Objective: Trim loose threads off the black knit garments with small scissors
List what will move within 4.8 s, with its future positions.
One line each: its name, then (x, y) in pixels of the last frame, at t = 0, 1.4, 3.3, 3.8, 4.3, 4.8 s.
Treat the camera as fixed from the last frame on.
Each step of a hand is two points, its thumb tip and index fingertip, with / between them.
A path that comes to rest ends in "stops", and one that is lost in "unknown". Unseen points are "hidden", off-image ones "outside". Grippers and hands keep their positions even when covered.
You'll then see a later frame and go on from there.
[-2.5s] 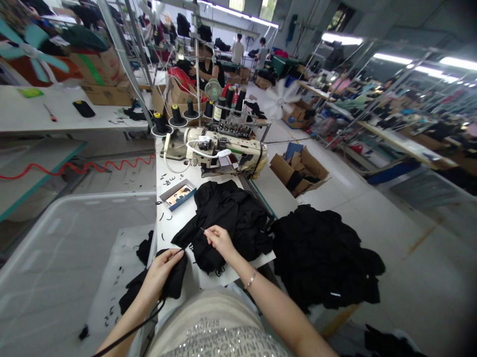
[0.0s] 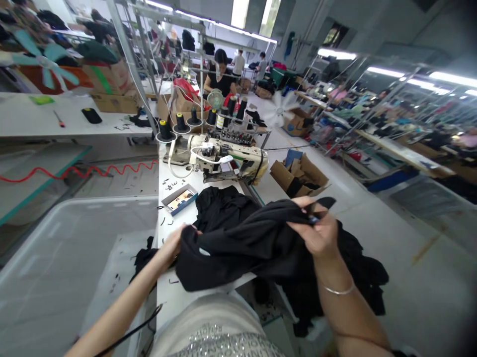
small thread scissors: (312, 214) (210, 233) hidden (385, 138) (260, 212) (214, 240)
black knit garment: (250, 243) (239, 224) (239, 224) hidden hidden hidden
black knit garment: hidden (187, 272) (170, 210) (288, 186) (232, 225) (232, 225)
left hand: (186, 225)/(189, 229) (195, 253)/(194, 256) (83, 140)/(96, 136) (196, 248)/(195, 249) (187, 249)/(193, 250) (195, 253)/(198, 256)
right hand: (289, 214)/(289, 209) (213, 226)/(207, 237) unknown

